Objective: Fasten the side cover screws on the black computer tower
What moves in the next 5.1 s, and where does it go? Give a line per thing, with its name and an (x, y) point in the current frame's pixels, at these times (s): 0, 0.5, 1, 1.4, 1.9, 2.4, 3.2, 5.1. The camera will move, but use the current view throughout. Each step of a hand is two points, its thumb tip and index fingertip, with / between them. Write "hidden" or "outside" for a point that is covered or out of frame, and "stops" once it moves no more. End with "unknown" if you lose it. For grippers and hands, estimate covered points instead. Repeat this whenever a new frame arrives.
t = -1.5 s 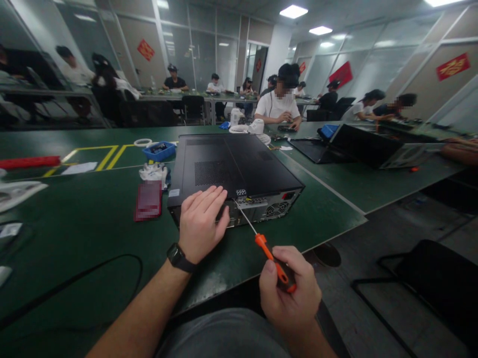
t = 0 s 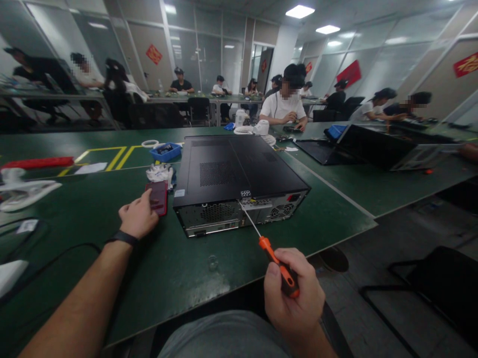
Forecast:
left hand: (156, 209)/(152, 190) (156, 212)/(156, 194) (157, 211)/(156, 193) (158, 211)/(157, 194) (160, 210)/(159, 193) (154, 194)/(145, 172) (231, 208)/(234, 194) (230, 206)/(234, 193)

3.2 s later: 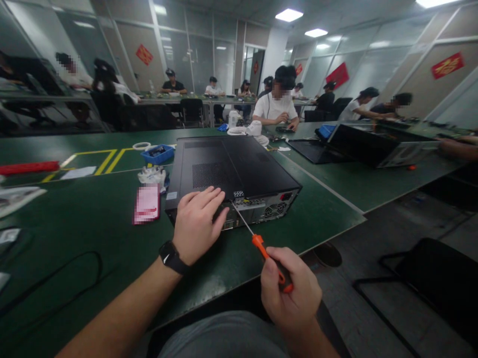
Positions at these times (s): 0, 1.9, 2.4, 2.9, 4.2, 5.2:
orange and black screwdriver: (258, 242) hidden hidden (256, 250) (255, 244) (249, 201)
black computer tower: (231, 179) (231, 179) (231, 179) (231, 179) (231, 179) (231, 162)
left hand: (225, 209)/(227, 195) (224, 206)/(227, 194) (223, 205)/(227, 193) (224, 206)/(227, 193) (225, 204)/(226, 196) (227, 178)/(226, 173)

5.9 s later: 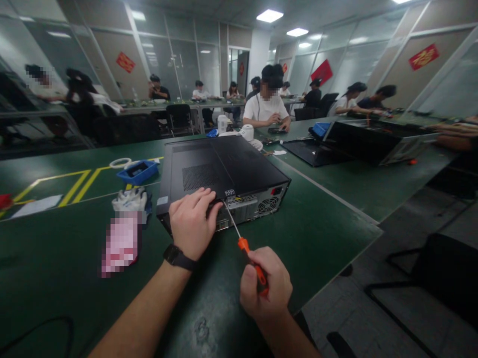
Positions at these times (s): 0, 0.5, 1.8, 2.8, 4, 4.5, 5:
orange and black screwdriver: (243, 245) (247, 241) (251, 237) stops
left hand: (218, 203)/(216, 196) (217, 203)/(216, 195) (217, 204)/(216, 195) (217, 204)/(217, 195) (173, 182)/(159, 167) (181, 183)/(177, 175) (181, 183)/(177, 175)
right hand: (250, 266)/(248, 257) (258, 266)/(258, 252) (264, 261)/(260, 247) (263, 262)/(258, 247) stops

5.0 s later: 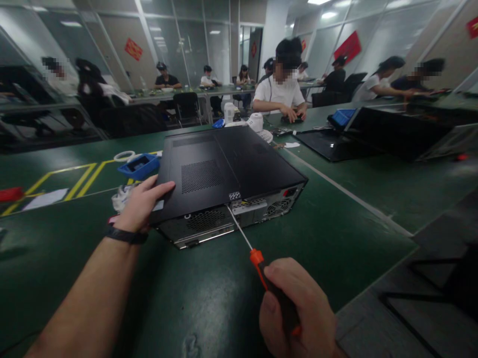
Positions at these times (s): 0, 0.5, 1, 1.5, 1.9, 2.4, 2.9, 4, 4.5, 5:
orange and black screwdriver: (257, 259) (254, 266) (258, 264) (254, 248) (261, 244) (266, 244) (279, 243) (347, 187) (322, 162) (318, 174)
black computer tower: (224, 179) (227, 180) (232, 175) (232, 175) (232, 175) (232, 175) (232, 175) (232, 175) (240, 174) (233, 181)
left hand: (179, 184)/(177, 174) (175, 182)/(171, 173) (221, 211)/(218, 191) (221, 208)/(221, 190) (226, 206)/(226, 189) (230, 207)/(228, 189) (236, 204)/(234, 187) (237, 206)/(231, 184) (222, 205)/(206, 182) (208, 213)/(192, 191)
right hand: (270, 291)/(266, 274) (264, 300)/(263, 285) (269, 298)/(265, 286) (262, 282)/(258, 267) (270, 272)/(267, 258) (278, 276)/(278, 259) (290, 269)/(287, 256) (342, 204)/(357, 187) (325, 169)/(324, 163) (324, 184)/(321, 175)

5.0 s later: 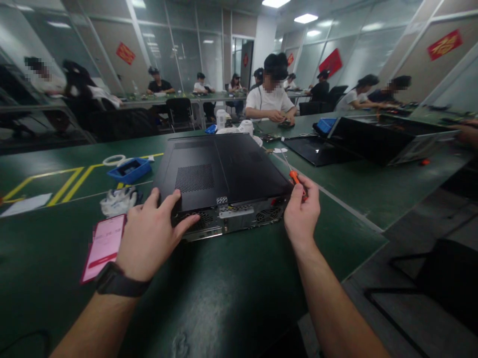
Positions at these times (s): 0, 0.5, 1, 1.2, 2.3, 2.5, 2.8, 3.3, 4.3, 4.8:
orange and black screwdriver: (294, 176) (294, 175) (296, 173) (296, 173) (297, 176) (316, 187) (309, 202) (307, 224) (247, 281) (235, 300)
left hand: (193, 214)/(178, 193) (194, 222)/(175, 200) (194, 220)/(175, 199) (194, 220)/(176, 199) (203, 226)/(194, 215) (224, 228)/(220, 234) (219, 210)/(222, 216) (220, 210)/(223, 215) (217, 295)/(220, 296) (212, 303)/(213, 299)
right hand: (299, 185)/(297, 177) (297, 184)/(298, 175) (295, 183)/(299, 174) (295, 184)/(300, 173) (300, 186)/(302, 176) (313, 201)/(319, 189) (308, 220)/(316, 206) (305, 244)/(314, 229) (263, 298)/(253, 282) (256, 320)/(241, 311)

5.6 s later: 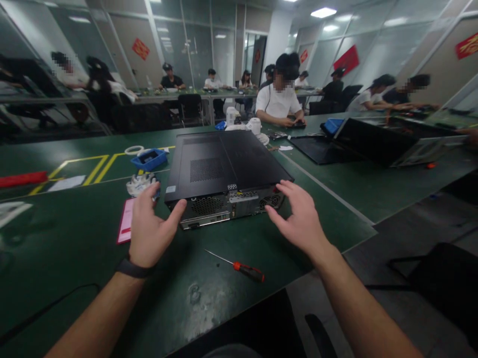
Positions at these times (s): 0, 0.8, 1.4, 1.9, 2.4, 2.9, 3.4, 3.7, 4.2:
black computer tower: (227, 174) (233, 180) (291, 169) (300, 160) (300, 161) (302, 163) (304, 168) (307, 171) (303, 170)
left hand: (185, 202)/(163, 182) (192, 194)/(190, 186) (268, 177)/(261, 173) (288, 165)/(274, 155) (292, 179)/(287, 170) (290, 179)/(289, 170) (282, 185)/(281, 172) (283, 191)/(278, 173) (270, 175)/(261, 168)
right hand: (268, 209)/(274, 186) (298, 177)/(290, 179) (356, 167)/(343, 173) (331, 178)/(334, 158) (333, 175)/(336, 160) (338, 176)/(339, 162) (341, 186)/(342, 173) (334, 195)/(343, 179) (369, 179)/(357, 183)

